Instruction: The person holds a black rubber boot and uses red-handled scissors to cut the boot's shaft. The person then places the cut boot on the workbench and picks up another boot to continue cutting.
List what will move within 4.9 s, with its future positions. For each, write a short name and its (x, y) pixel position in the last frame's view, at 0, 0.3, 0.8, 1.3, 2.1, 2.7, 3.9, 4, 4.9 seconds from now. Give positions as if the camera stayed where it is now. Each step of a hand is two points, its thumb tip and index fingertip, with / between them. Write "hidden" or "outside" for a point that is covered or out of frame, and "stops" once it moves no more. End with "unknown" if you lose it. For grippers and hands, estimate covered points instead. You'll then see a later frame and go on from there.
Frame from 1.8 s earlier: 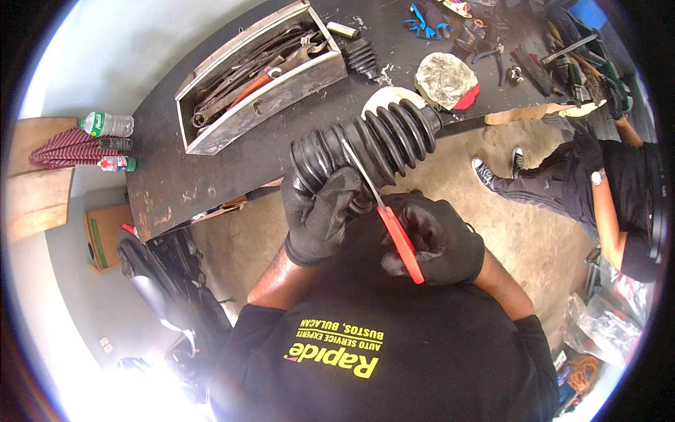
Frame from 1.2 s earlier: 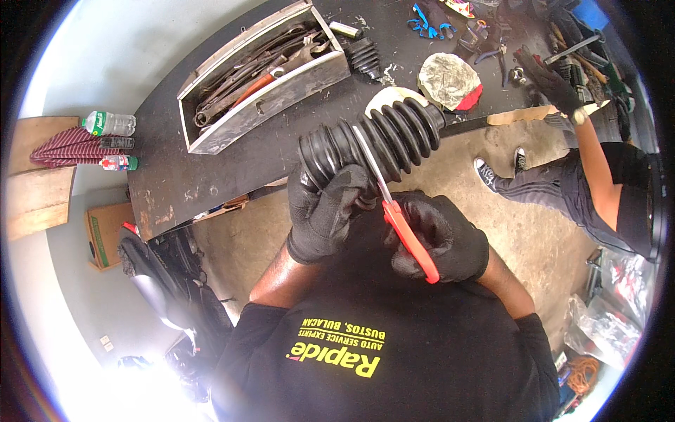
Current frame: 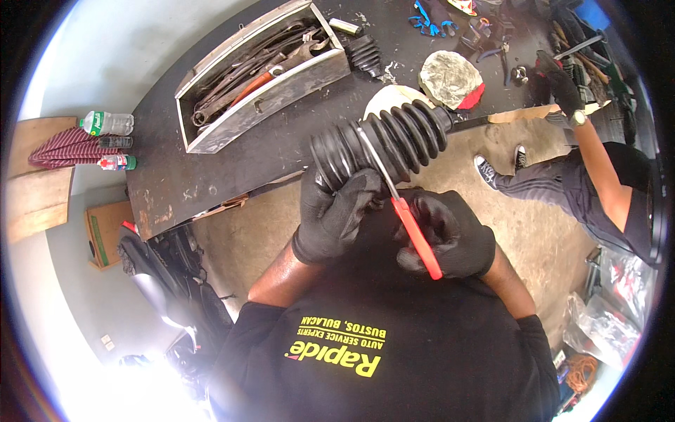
black ribbed rubber boot: (384, 143) (375, 139) (375, 138) (378, 144) (370, 137) (370, 136) (378, 141) stops
left hand: (358, 177)/(371, 154) (343, 180)/(320, 133) (337, 168)/(331, 132) (355, 174)/(366, 143) (344, 166)/(341, 136) (338, 176)/(326, 137) (351, 163)/(357, 151) (346, 163)/(351, 148) (358, 175)/(359, 143)
right hand: (399, 263)/(397, 221) (390, 261)/(409, 221) (392, 261)/(393, 198) (393, 268)/(402, 235) (396, 257)/(402, 226) (393, 257)/(395, 212) (401, 268)/(408, 235) (401, 268)/(406, 234) (401, 267)/(406, 229)

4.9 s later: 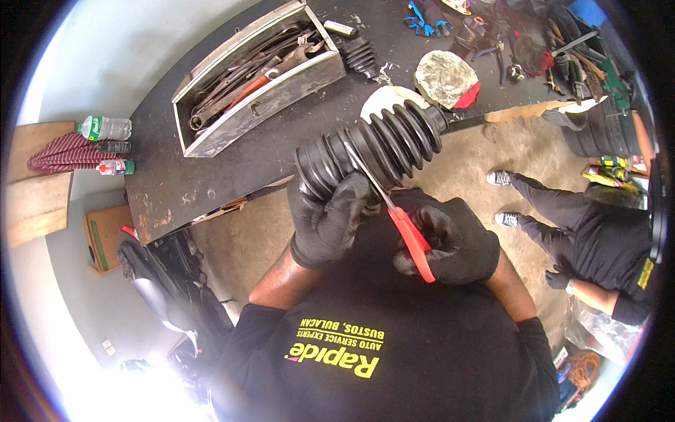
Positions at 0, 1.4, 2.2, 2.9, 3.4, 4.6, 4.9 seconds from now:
red-handled scissors: (395, 213) (386, 226) (386, 225) (384, 221) (387, 222) (386, 226) (386, 228)
left hand: (354, 180)/(354, 148) (351, 204)/(350, 154) (351, 195)/(335, 150) (336, 192)/(330, 156) (347, 188)/(333, 151) (328, 184)/(317, 140) (363, 194)/(354, 144)
right hand: (399, 272)/(404, 234) (385, 282)/(407, 243) (391, 277)/(395, 216) (391, 271)/(392, 215) (388, 270)/(409, 237) (392, 274)/(393, 217) (386, 280)/(404, 242)

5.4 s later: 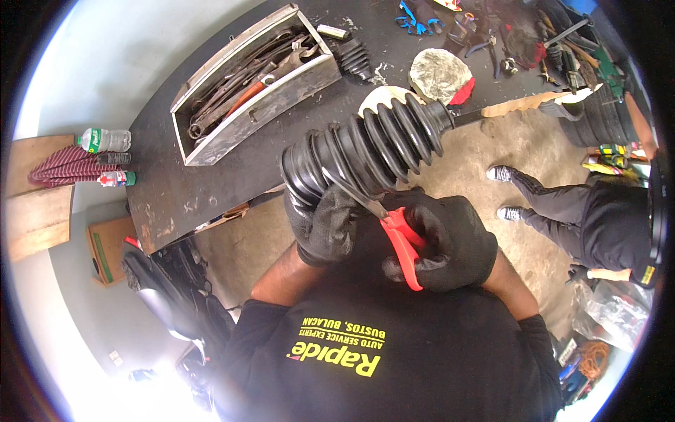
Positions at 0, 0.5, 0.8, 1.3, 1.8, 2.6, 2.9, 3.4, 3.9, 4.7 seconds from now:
black ribbed rubber boot: (371, 149) (372, 148) (359, 144) (371, 162) (441, 259) (506, 354) (504, 356) (501, 355) (497, 347) (412, 166)
red-handled scissors: (388, 219) (385, 218) (377, 213) (366, 231) (418, 300) (471, 366) (471, 373) (466, 372) (464, 367) (400, 226)
left hand: (359, 186)/(352, 139) (364, 187)/(362, 139) (323, 191)/(318, 140) (344, 204)/(330, 148) (405, 277)/(417, 241) (477, 367)/(501, 350) (481, 361)/(500, 363) (477, 365)/(493, 359) (467, 366)/(486, 350) (395, 189)/(398, 155)
right hand: (389, 273)/(406, 234) (385, 275)/(407, 234) (381, 265)/(402, 228) (360, 281)/(384, 252) (411, 337)/(428, 314) (455, 387)/(476, 366) (449, 393)/(473, 377) (447, 394)/(468, 376) (447, 388)/(469, 371) (392, 276)/(414, 244)

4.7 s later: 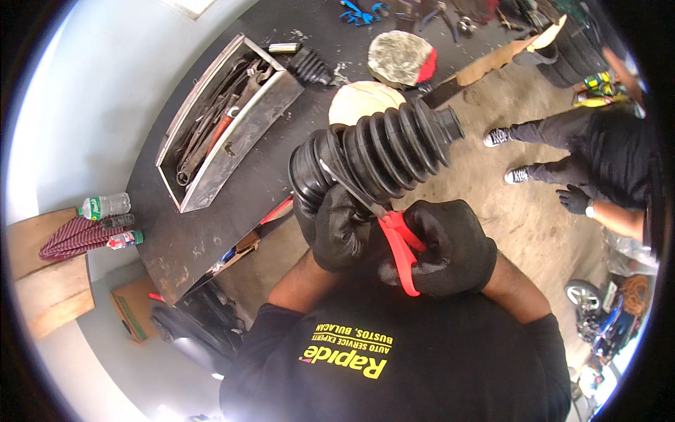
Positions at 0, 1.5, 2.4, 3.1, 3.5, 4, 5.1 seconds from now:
black ribbed rubber boot: (379, 154) (300, 64) (290, 55) (297, 53) (312, 64) (305, 65) (292, 71)
red-handled scissors: (387, 219) (331, 127) (342, 118) (332, 110) (327, 102) (327, 112) (317, 120)
left hand: (368, 182)/(361, 147) (272, 80)/(280, 69) (261, 77)/(268, 58) (266, 74)/(274, 56) (280, 91)/(275, 72) (286, 92)/(273, 73) (291, 101)/(300, 84)
right hand: (391, 274)/(407, 235) (344, 176)/(353, 133) (358, 163)/(365, 121) (345, 155)/(353, 117) (347, 144)/(344, 101) (346, 157)/(348, 112) (330, 167)/(343, 126)

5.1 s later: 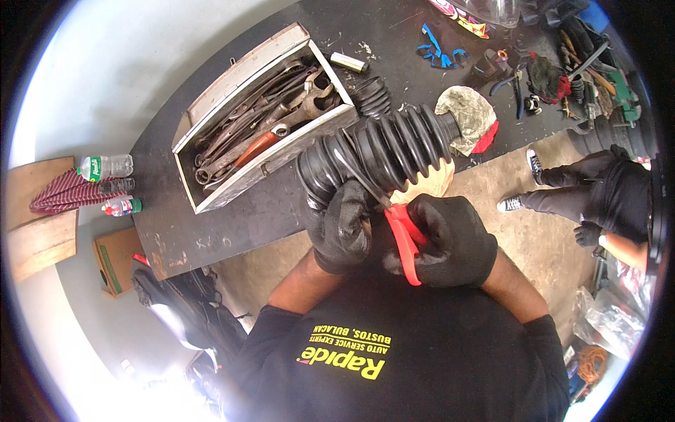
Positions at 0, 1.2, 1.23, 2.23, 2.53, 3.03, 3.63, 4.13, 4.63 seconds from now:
black ribbed rubber boot: (384, 150) (337, 156) (337, 156) (337, 156) (340, 156) (398, 171) (611, 283) (629, 270) (650, 161)
red-handled scissors: (392, 212) (380, 191) (387, 181) (424, 90) (403, 94) stops
short black rubber boot ring: hidden (321, 183) (317, 184) (291, 180) stops
left hand: (375, 191)/(388, 168) (327, 195)/(332, 182) (321, 194)/(325, 182) (367, 183)/(324, 157) (370, 160)/(327, 135) (428, 194)/(397, 121) (573, 266)/(587, 214) (601, 260)/(612, 227) (627, 162)/(634, 127)
right hand: (392, 264)/(415, 229) (380, 222)/(377, 207) (390, 213)/(383, 202) (435, 99)/(441, 88) (415, 100)/(416, 89) (402, 190)/(413, 122) (546, 266)/(577, 228) (558, 301)/(566, 291) (579, 252)/(582, 243)

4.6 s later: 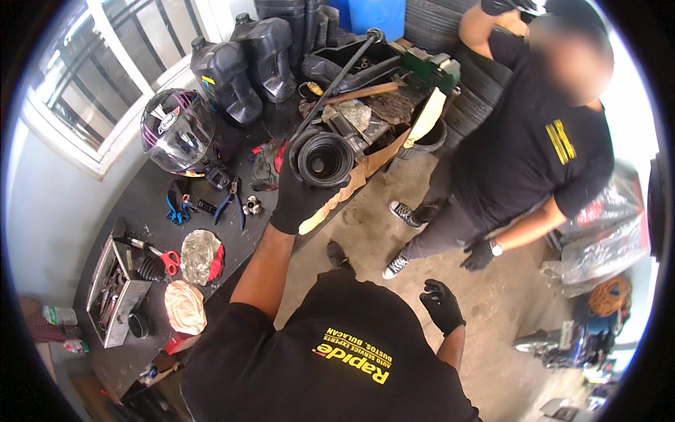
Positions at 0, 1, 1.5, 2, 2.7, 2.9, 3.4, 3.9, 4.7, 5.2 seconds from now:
black ribbed rubber boot: (323, 159) (293, 70) (340, 34) (322, 54) (319, 67) (322, 67) (330, 70) (323, 87) (279, 164) (213, 208)
left hand: (350, 182)/(320, 135) (322, 128)/(278, 94) (334, 99)/(308, 70) (316, 110)/(295, 93) (313, 116)/(303, 106) (313, 116)/(308, 107) (325, 118)/(313, 108) (344, 124)/(318, 97) (292, 179)/(277, 174) (207, 222)/(207, 218)
right hand: (421, 297)/(428, 282) (372, 127)/(360, 118) (340, 96)/(323, 59) (334, 98)/(321, 78) (333, 107)/(323, 76) (331, 111)/(326, 73) (339, 111)/(333, 85) (342, 114)/(325, 106) (341, 140)/(332, 147) (357, 136)/(350, 138)

